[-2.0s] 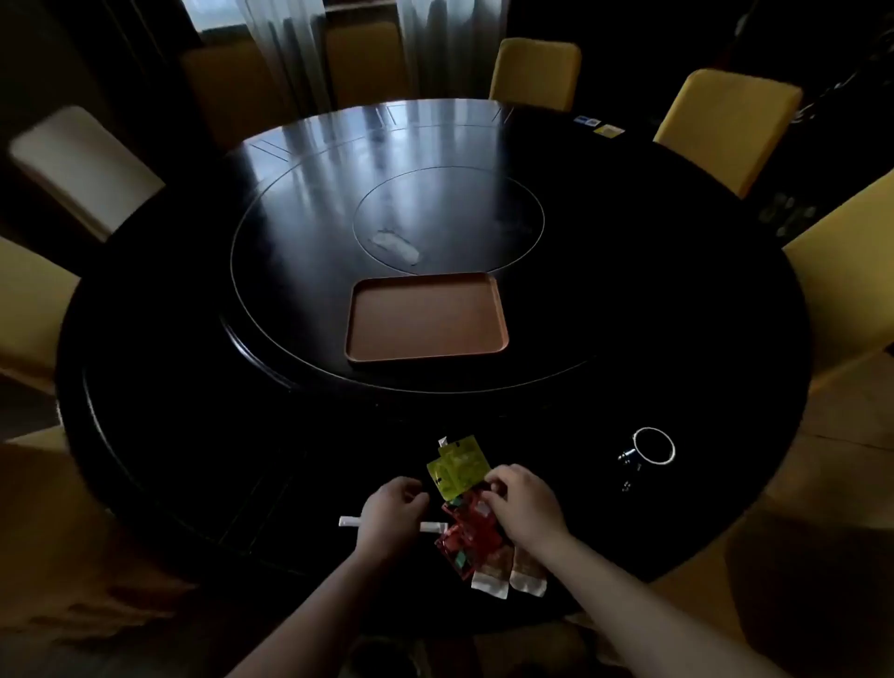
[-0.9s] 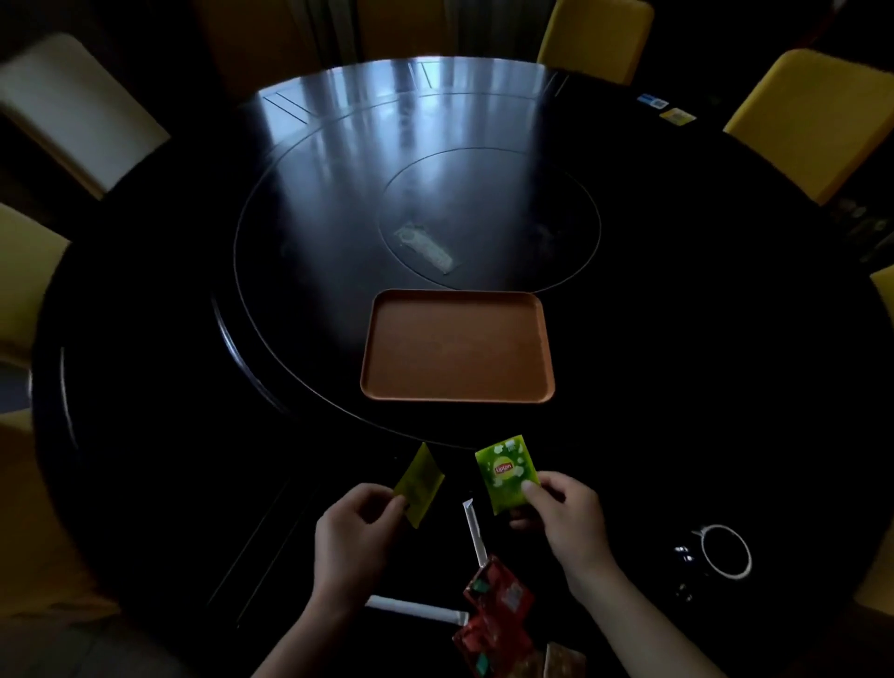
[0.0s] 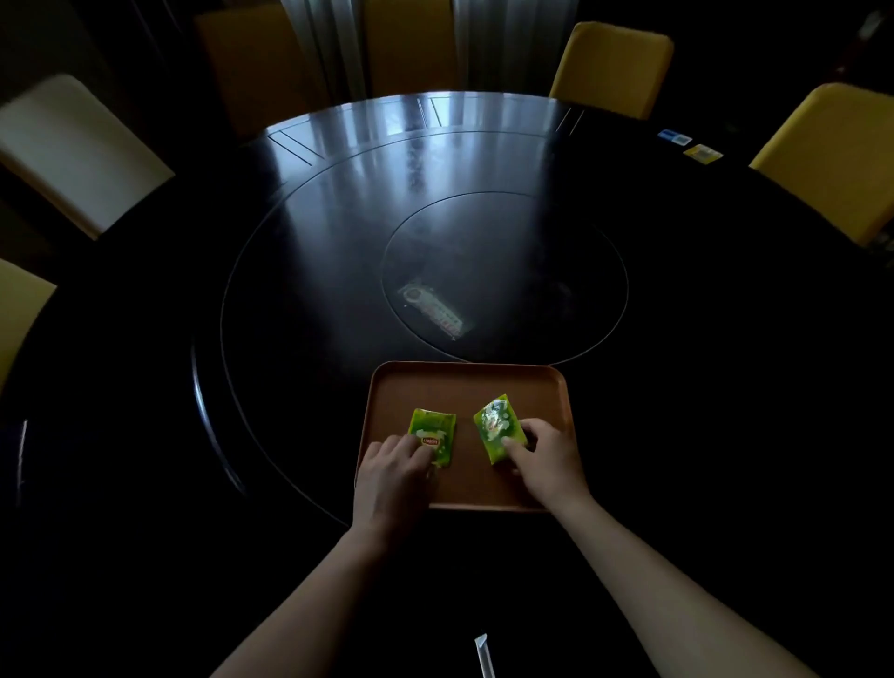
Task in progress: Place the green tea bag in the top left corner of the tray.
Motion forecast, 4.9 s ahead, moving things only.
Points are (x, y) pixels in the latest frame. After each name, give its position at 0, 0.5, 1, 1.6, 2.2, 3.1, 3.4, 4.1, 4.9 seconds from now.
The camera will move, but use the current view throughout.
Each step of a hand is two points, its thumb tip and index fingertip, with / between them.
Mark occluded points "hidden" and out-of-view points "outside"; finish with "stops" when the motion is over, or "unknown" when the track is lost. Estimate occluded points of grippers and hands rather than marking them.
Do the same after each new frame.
green tea bag: (432, 436) (434, 430) (436, 424) (419, 417) (411, 401) (404, 389) stops
green tea bag: (499, 428) (493, 430) (489, 420) (488, 419) (468, 406) (448, 392) stops
left hand: (434, 468)/(422, 472) (436, 473)/(440, 441) (443, 455)/(426, 415) (427, 457)/(431, 434) (410, 434)/(413, 412) (402, 426)/(408, 406) (407, 427)/(408, 408) (409, 432)/(408, 402) (412, 631)/(412, 600)
right hand: (505, 439)/(508, 430) (491, 456)/(493, 430) (493, 444)/(490, 422) (495, 444)/(496, 416) (471, 425)/(479, 403) (452, 410)/(462, 388) (450, 406)/(461, 386) (447, 403)/(460, 381) (537, 603)/(543, 588)

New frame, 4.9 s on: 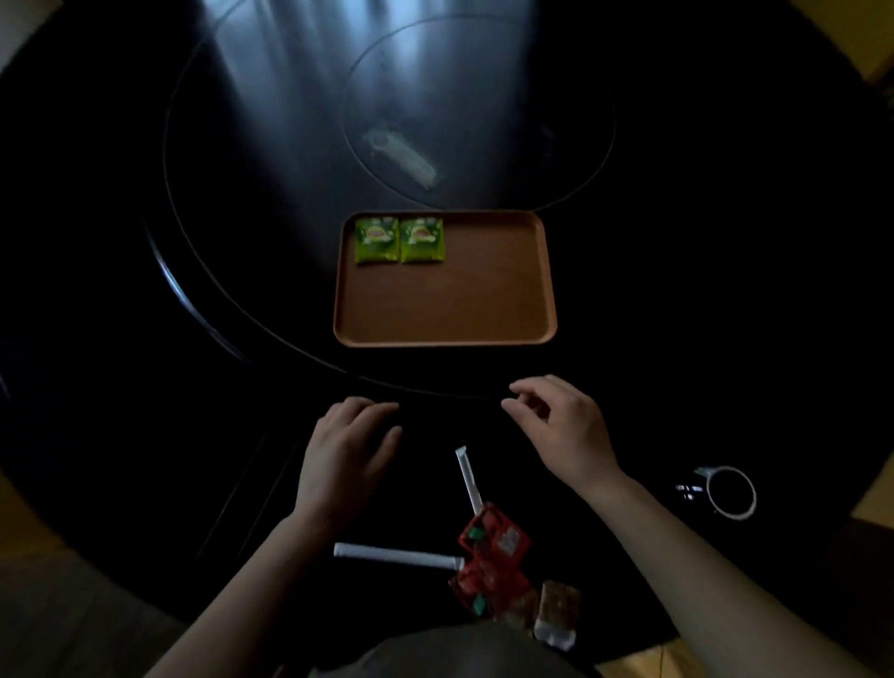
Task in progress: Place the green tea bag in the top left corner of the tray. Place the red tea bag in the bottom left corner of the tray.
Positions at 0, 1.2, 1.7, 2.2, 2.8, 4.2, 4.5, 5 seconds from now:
red Nescafe sachet: (494, 535) (427, 527) (426, 504) (376, 367) (386, 300) (392, 300) (388, 293) (385, 292)
red Nescafe sachet: (489, 586) (490, 597) (502, 547) (493, 390) (473, 280) (446, 306) (439, 301) (430, 293)
left hand: (398, 437)/(396, 416) (409, 514)/(407, 527) (399, 499)/(406, 510) (358, 358)/(358, 370) (386, 330)/(374, 330) (394, 308)/(385, 288) (398, 321)/(399, 294) (396, 310)/(389, 281)
right hand: (509, 410)/(515, 400) (490, 577)/(509, 545) (508, 526)/(513, 531) (500, 367)/(506, 381) (466, 282)/(483, 284) (468, 297)/(458, 286) (448, 306)/(447, 293) (445, 302)/(439, 285)

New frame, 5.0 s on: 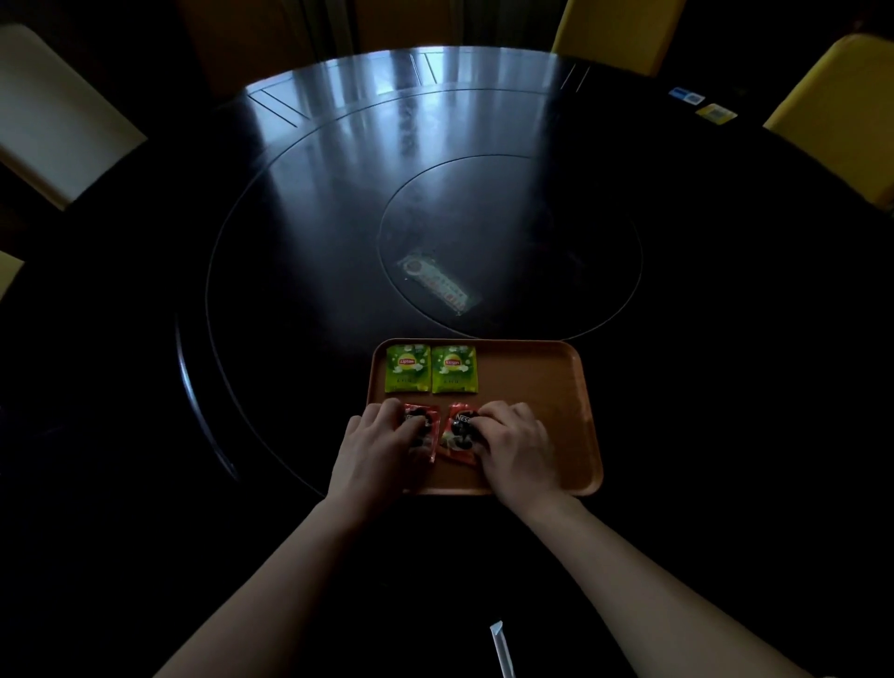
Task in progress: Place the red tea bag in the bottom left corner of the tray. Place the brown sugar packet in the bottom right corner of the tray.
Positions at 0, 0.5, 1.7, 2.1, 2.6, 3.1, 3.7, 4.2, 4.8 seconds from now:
brown sugar packet: outside outside outside outside outside outside outside outside (488, 657)
left hand: (427, 450)/(420, 416) (413, 456)/(410, 422) (433, 569)/(439, 543) outside outside outside outside outside (481, 674)/(481, 673)
right hand: (479, 442)/(473, 422) (472, 432)/(466, 416) (528, 524)/(527, 506) outside outside outside outside outside outside/(652, 675)

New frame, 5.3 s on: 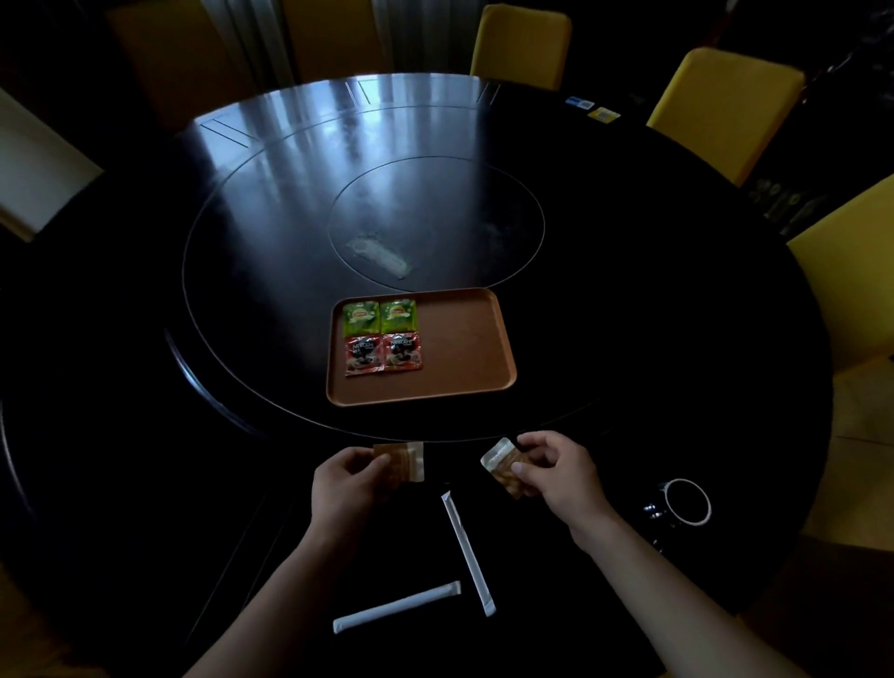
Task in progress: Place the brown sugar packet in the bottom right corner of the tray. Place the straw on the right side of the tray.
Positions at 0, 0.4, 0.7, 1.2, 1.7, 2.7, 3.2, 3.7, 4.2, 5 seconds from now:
brown sugar packet: (400, 461) (373, 407) (366, 390) stops
brown sugar packet: (507, 467) (482, 424) (461, 394) (440, 376) (426, 375) (413, 383) (407, 383) stops
left hand: (387, 457)/(388, 456) (357, 399)/(356, 396) (352, 378)/(352, 377) (354, 381)/(345, 375) (369, 407)/(371, 387) (366, 396)/(365, 387) (366, 402)/(368, 391) (370, 408)/(372, 391) (370, 405)/(372, 390) (360, 511)/(363, 492)
right hand: (516, 467)/(517, 443) (485, 424)/(486, 386) (463, 391)/(462, 370) (452, 372)/(455, 373) (434, 375)/(442, 376) (417, 378)/(442, 378) (410, 381)/(436, 383) (407, 379)/(432, 380) (405, 379)/(429, 382) (446, 459)/(462, 468)

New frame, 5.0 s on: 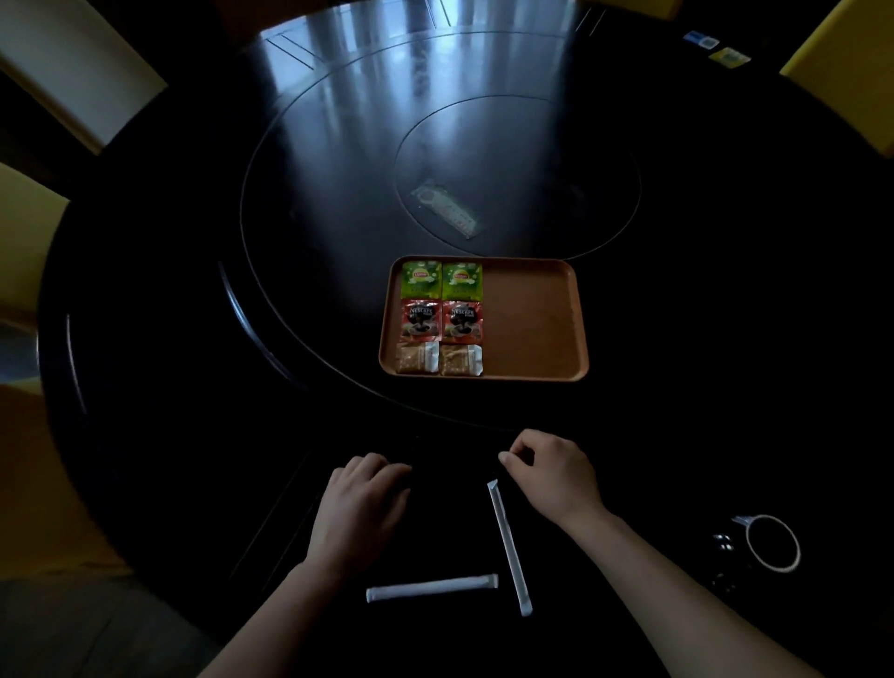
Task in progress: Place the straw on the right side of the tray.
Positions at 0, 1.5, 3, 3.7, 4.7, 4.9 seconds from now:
paper-wrapped straw: (432, 587) (432, 558) (495, 371) (508, 314) stops
paper-wrapped straw: (510, 548) (524, 546) (580, 380) (543, 320) stops
left hand: (405, 491)/(409, 470) (424, 569)/(421, 573) (497, 375)/(504, 371) (513, 318)/(514, 313) (513, 339)/(506, 313) (505, 340)/(496, 318)
right hand: (501, 451)/(518, 463) (525, 544)/(535, 552) (572, 373)/(580, 369) (540, 316)/(544, 313) (540, 320)/(541, 307) (551, 316)/(549, 305)

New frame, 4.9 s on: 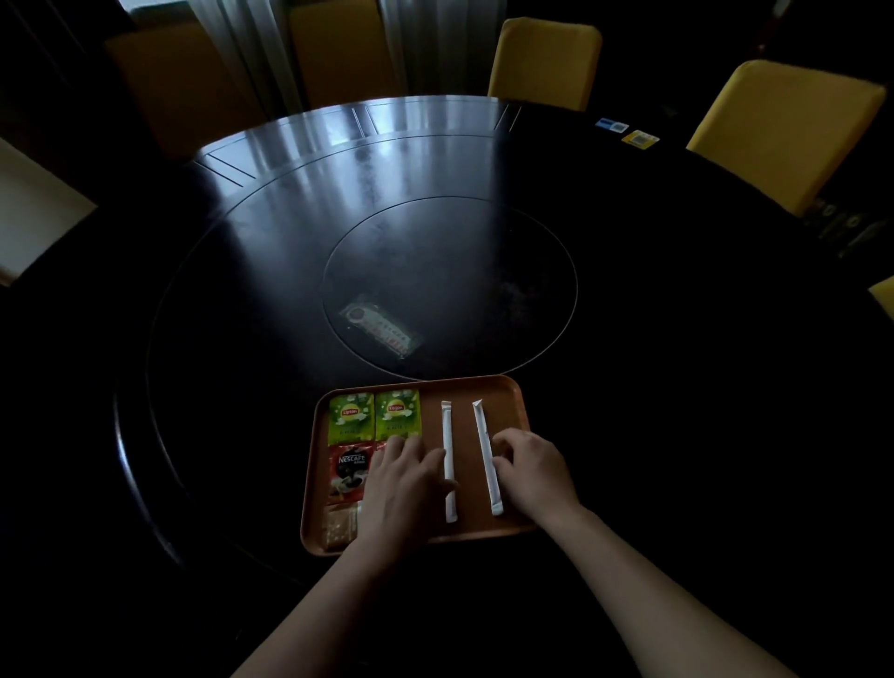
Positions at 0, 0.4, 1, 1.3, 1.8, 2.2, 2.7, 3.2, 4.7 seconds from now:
brown rectangular tray: (419, 461) (419, 461) (419, 461) (422, 463) (425, 451) (432, 377) (444, 327) (439, 318) (436, 287)
left hand: (449, 488)/(437, 461) (350, 489)/(337, 474) (317, 477)/(312, 474) (315, 483)/(318, 484) (313, 464)/(318, 464) (330, 389)/(334, 387) (352, 336)/(356, 338) (353, 325)/(351, 324) (388, 336)/(362, 312)
right hand: (498, 451)/(495, 435) (528, 462)/(531, 452) (536, 459)/(542, 456) (537, 457)/(540, 464) (540, 442)/(543, 451) (534, 368)/(536, 377) (531, 323)/(531, 328) (518, 319)/(522, 322) (487, 323)/(518, 303)

